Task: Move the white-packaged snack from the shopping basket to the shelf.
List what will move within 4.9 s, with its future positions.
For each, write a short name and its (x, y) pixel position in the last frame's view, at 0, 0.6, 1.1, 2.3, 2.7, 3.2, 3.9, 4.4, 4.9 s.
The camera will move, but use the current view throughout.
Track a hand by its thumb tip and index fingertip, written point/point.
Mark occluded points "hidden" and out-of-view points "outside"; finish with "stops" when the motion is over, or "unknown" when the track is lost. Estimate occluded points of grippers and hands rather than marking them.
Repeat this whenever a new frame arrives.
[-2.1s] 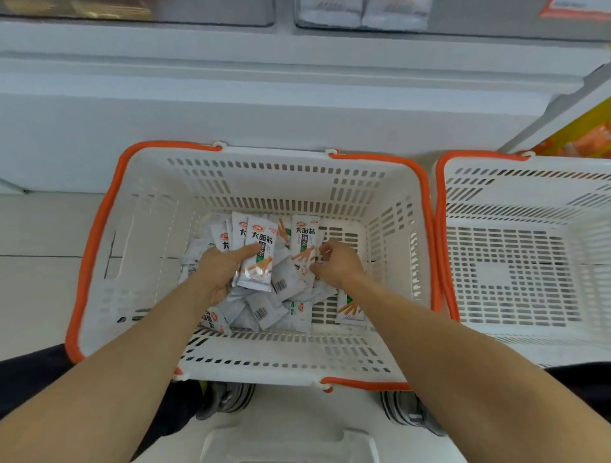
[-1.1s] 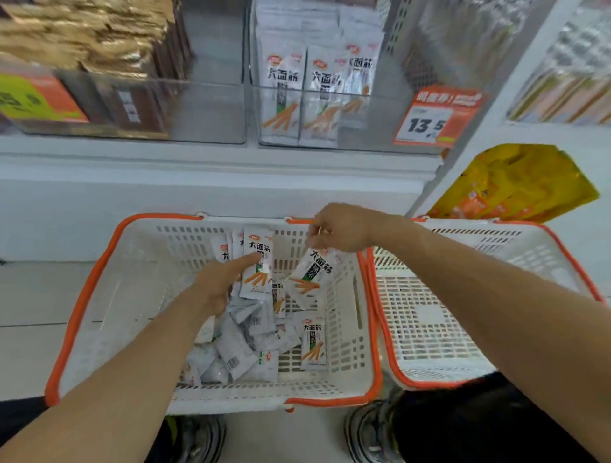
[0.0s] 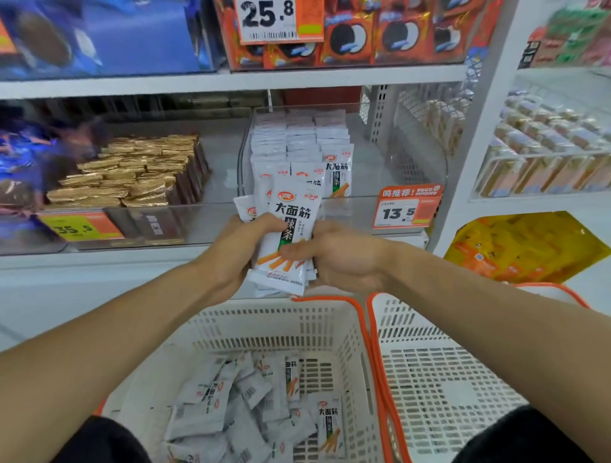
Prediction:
bunch of white snack packets: (285, 234) (301, 176) (343, 162) (337, 189) (339, 190) (345, 204) stops
bunch of white snack packets: hidden hidden hidden hidden hidden hidden hidden (288, 364) (270, 365)
left hand: (287, 222)/(286, 214) (287, 189)/(255, 154) (279, 205)/(239, 153) (276, 207)/(235, 158) (276, 206)/(235, 158) (261, 209)/(237, 164) (252, 403)/(239, 372) (248, 368)/(250, 372) (255, 351)/(270, 356)
right hand: (282, 254)/(265, 241) (290, 219)/(283, 186) (340, 189)/(345, 174) (337, 200)/(334, 128) (339, 201)/(332, 148) (320, 149)/(318, 146) (267, 392)/(301, 357) (282, 377)/(283, 372) (275, 363)/(277, 342)

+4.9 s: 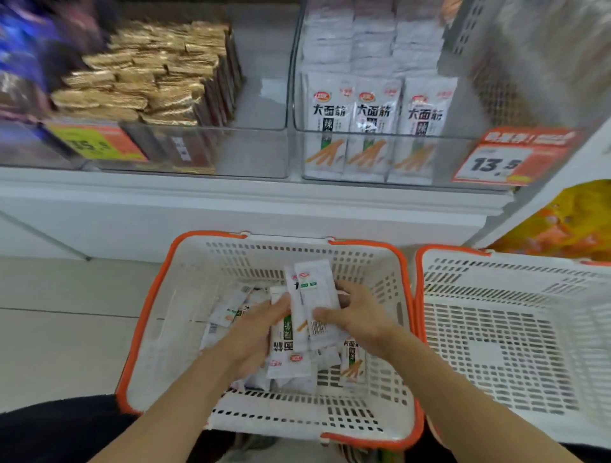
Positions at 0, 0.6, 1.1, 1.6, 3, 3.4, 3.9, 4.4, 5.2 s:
bunch of white snack packets: (304, 315) (303, 328) (292, 313) (312, 305) (262, 332) (289, 356) (284, 354) (288, 310) (339, 298)
left hand: (290, 299)/(304, 304) (299, 326)/(302, 327) (294, 316)/(295, 313) (283, 339)/(295, 322) (274, 324)/(259, 335) (297, 347)/(291, 348) (293, 352)/(290, 351) (291, 303)/(295, 301) (350, 296)/(356, 282)
right hand: (311, 315)/(312, 292) (340, 321)/(347, 313) (310, 318)/(306, 308) (325, 318)/(324, 298) (313, 348)/(314, 323) (324, 365)/(342, 349) (337, 390)/(348, 375) (303, 290)/(300, 304) (370, 299)/(360, 264)

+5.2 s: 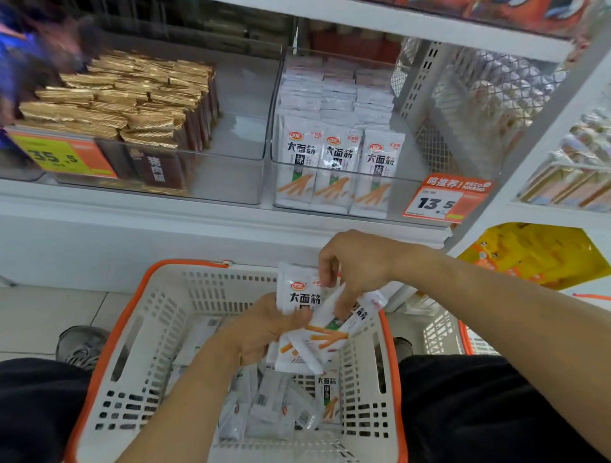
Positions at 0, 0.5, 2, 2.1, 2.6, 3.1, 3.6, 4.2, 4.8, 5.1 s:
bunch of white snack packets: (305, 320) (303, 282) (400, 110) (400, 109) (398, 108) (401, 109) (404, 107) hidden hidden hidden
left hand: (317, 314)/(321, 306) (301, 271)/(313, 266) (329, 173)/(274, 103) (328, 173)/(272, 104) (325, 175)/(271, 105) (329, 174)/(274, 104) (287, 319)/(287, 308) (226, 391)/(223, 358) (210, 327)/(225, 339) (236, 340)/(247, 345)
right hand: (335, 320)/(326, 287) (312, 278)/(304, 267) (385, 122)/(398, 118) (383, 124)/(404, 117) (387, 129)/(407, 110) (408, 122)/(426, 109) (307, 319)/(312, 305) (261, 391)/(289, 369) (234, 342)/(236, 340) (242, 361)/(252, 345)

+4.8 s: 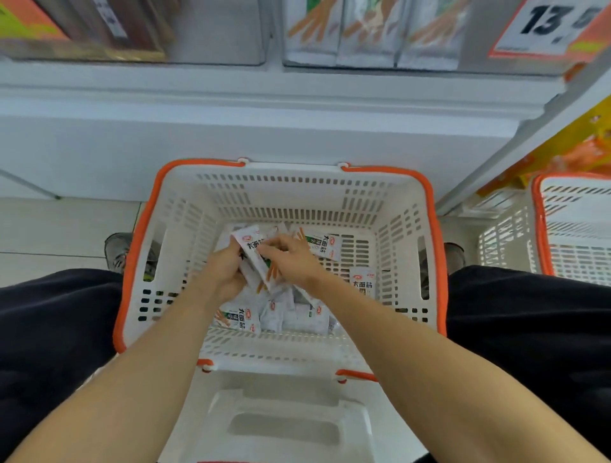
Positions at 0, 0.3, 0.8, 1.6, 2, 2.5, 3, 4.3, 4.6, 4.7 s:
bunch of white snack packets: (258, 258) (266, 260) (259, 282) (288, 280) (293, 287) (287, 256) (263, 260) outside outside outside
white snack packet: (363, 285) (363, 285) (363, 285) (363, 285) (359, 299) (296, 253) (268, 257) hidden hidden hidden
left hand: (234, 232)/(254, 245) (263, 246)/(275, 250) (266, 270)/(270, 275) (300, 289)/(296, 284) (304, 290)/(300, 286) (286, 256)/(290, 265) (273, 265)/(267, 267) outside outside outside
right hand: (259, 247)/(263, 245) (270, 266)/(280, 250) (309, 294)/(318, 282) (314, 254)/(322, 247) (362, 288)/(359, 275) (299, 243)/(304, 237) (316, 254)/(334, 250) (448, 6)/outside outside outside

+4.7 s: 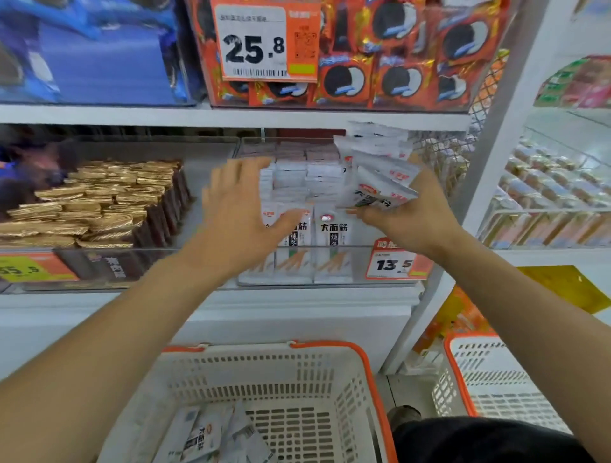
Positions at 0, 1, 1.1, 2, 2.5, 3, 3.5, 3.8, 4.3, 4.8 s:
bunch of white snack packets: (377, 177) (354, 184) (353, 185) stops
bunch of white snack packets: hidden hidden hidden hidden hidden outside (205, 460) (206, 448) outside outside
left hand: (305, 212)/(269, 158) (262, 255)/(215, 186) (261, 256)/(214, 186) (227, 285)/(227, 274) outside outside (213, 451)/(218, 461) (206, 448)/(213, 441) outside (183, 448)/outside
right hand: (358, 208)/(355, 167) (344, 206)/(357, 193) (346, 216)/(354, 198) (256, 297)/(261, 287) outside/(251, 455) outside outside/(212, 451) outside/(226, 458) outside outside

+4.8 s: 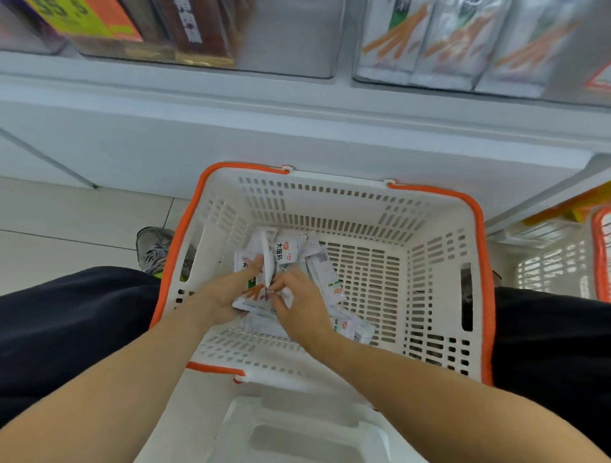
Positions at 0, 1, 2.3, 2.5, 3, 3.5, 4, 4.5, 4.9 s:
bunch of white snack packets: (256, 277) (275, 295) (285, 279) (292, 275) (291, 286) (301, 224) (346, 206) (542, 121) outside
left hand: (272, 258)/(273, 283) (285, 301)/(285, 299) (302, 272)/(298, 278) (308, 277)/(297, 278) (301, 293)/(293, 289) (311, 235)/(309, 223) (357, 211)/(357, 207) (526, 156)/(512, 82) outside
right hand: (272, 294)/(273, 292) (343, 319)/(349, 306) (331, 278)/(330, 282) (299, 298)/(301, 308) (363, 341)/(366, 330) (313, 221)/(320, 238) (360, 230)/(342, 219) (525, 202)/(495, 147) outside

